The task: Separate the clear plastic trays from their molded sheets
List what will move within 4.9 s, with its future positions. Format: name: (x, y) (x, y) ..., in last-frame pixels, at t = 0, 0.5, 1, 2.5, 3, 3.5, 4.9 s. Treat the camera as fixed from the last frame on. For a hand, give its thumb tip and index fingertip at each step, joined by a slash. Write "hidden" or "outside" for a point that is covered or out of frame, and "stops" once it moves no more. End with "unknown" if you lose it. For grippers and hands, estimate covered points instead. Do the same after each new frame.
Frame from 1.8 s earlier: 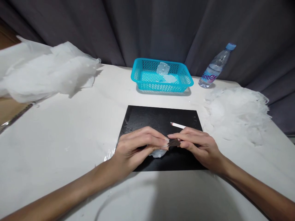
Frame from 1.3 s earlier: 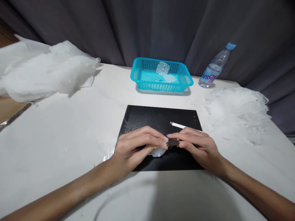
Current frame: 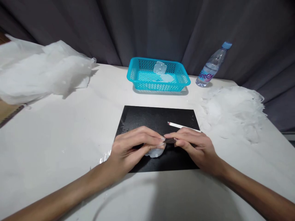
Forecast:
small clear plastic tray: (156, 150) (156, 147) (159, 144) (157, 143) (158, 143) (157, 143) (156, 154)
left hand: (155, 145)/(164, 147) (155, 144)/(164, 146) (153, 148)/(166, 148) (148, 154)/(163, 147) (148, 156)/(162, 147) (148, 155)/(164, 146) (164, 148)/(164, 149)

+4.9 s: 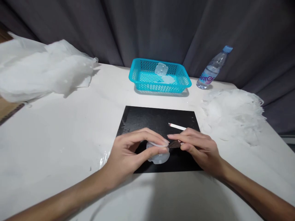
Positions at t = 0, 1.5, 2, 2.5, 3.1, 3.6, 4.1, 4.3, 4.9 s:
small clear plastic tray: (158, 154) (163, 144) (163, 145) (164, 145) (163, 147) (163, 146) stops
left hand: (166, 148)/(166, 149) (165, 147)/(166, 147) (164, 147)/(166, 148) (166, 146)/(167, 147) (166, 147)/(166, 148) (165, 145)/(166, 147) (167, 145)/(165, 145) (166, 145)/(166, 145) (165, 142)/(165, 144)

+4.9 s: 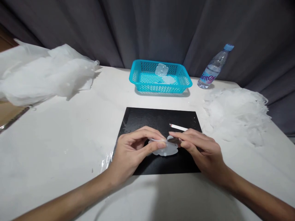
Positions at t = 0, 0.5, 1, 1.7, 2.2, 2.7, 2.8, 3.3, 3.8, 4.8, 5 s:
small clear plastic tray: (165, 147) (165, 148) (165, 147) (165, 147) (163, 149) (164, 147) (164, 146) (165, 145) (152, 84) stops
pink-handled thread snips: (177, 141) (174, 141) (173, 141) (180, 131) (184, 139) (188, 140) (188, 140) (188, 140) (290, 94) (190, 115) (189, 116)
left hand: (165, 144)/(165, 145) (166, 144)/(165, 146) (167, 145)/(166, 146) (167, 141)/(165, 143) (167, 140)/(166, 143) (167, 141)/(166, 144) (167, 141)/(166, 143) (167, 141)/(165, 142) (140, 110)/(133, 122) (54, 83)/(56, 82) (59, 91)/(65, 81)
right hand: (181, 143)/(170, 134) (178, 142)/(168, 133) (178, 142)/(167, 134) (182, 134)/(172, 129) (172, 141)/(173, 141) (174, 142)/(179, 144) (175, 143)/(178, 143) (176, 141)/(177, 142) (269, 91)/(275, 93) (189, 118)/(187, 116) (189, 119)/(188, 116)

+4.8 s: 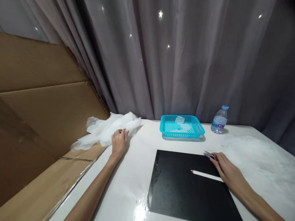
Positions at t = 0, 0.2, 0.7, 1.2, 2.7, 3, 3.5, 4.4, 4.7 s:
white craft knife: (208, 176) (208, 176) (208, 176) (208, 176) (207, 172) (217, 193) (223, 202) (208, 173) (215, 165)
molded sheet of clear trays: (125, 124) (127, 126) (132, 128) (136, 128) (131, 138) (135, 144) (141, 152) (180, 186) (180, 171)
translucent molded plastic sheet: (128, 122) (131, 124) (133, 126) (136, 128) (136, 135) (138, 138) stops
left hand: (128, 131)/(127, 130) (129, 136)/(132, 130) (138, 138)/(138, 140) (139, 138)/(137, 141) (127, 151)/(127, 151) (133, 163)/(130, 155) (148, 166)/(147, 166) (175, 168)/(169, 166) (170, 148)/(169, 149)
right hand: (212, 160)/(211, 158) (212, 161)/(212, 158) (211, 162)/(211, 159) (210, 158)/(210, 155) (201, 171)/(197, 169) (202, 189)/(196, 176) (205, 199)/(197, 181) (192, 172)/(196, 168) (196, 168)/(201, 161)

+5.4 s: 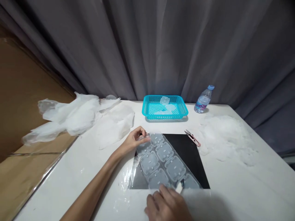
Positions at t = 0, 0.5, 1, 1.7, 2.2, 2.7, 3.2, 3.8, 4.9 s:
pink-handled thread snips: (193, 139) (191, 136) (184, 125) (187, 126) stops
white craft knife: (178, 190) (204, 142) (194, 129) (186, 184) (200, 147) (186, 153) (185, 155) (183, 157) (186, 154)
left hand: (149, 138)/(144, 137) (164, 145)/(159, 136) (170, 157)/(168, 134) (171, 152)/(172, 139) (172, 149)/(172, 140) (171, 152)/(170, 139) stops
right hand: (143, 204)/(149, 201) (191, 139)/(193, 137) (186, 126)/(184, 125) (178, 203)/(181, 193) (200, 138)/(184, 141) (174, 147)/(171, 147) (172, 148)/(171, 149) (171, 149)/(169, 151) (174, 149)/(170, 150)

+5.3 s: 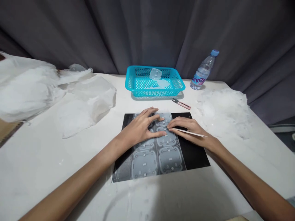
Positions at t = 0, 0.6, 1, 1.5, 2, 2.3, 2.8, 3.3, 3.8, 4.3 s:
white craft knife: (189, 133) (186, 132) (193, 130) (188, 131) (191, 131) (189, 130) (201, 131) (176, 137) (171, 137) (168, 133)
left hand: (166, 135)/(162, 120) (167, 135)/(162, 119) (166, 135)/(163, 119) (166, 135)/(162, 119) (167, 140)/(163, 119) (167, 135)/(162, 119) (166, 135)/(162, 119) (166, 135)/(161, 119) (166, 135)/(162, 116) (166, 134)/(162, 113)
right hand: (173, 130)/(168, 131) (171, 131)/(166, 131) (176, 129)/(172, 130) (174, 130)/(170, 131) (175, 129)/(172, 129) (173, 129)/(169, 129) (179, 129)/(176, 130) (167, 126)/(164, 123) (163, 125)/(163, 128) (162, 121)/(161, 122)

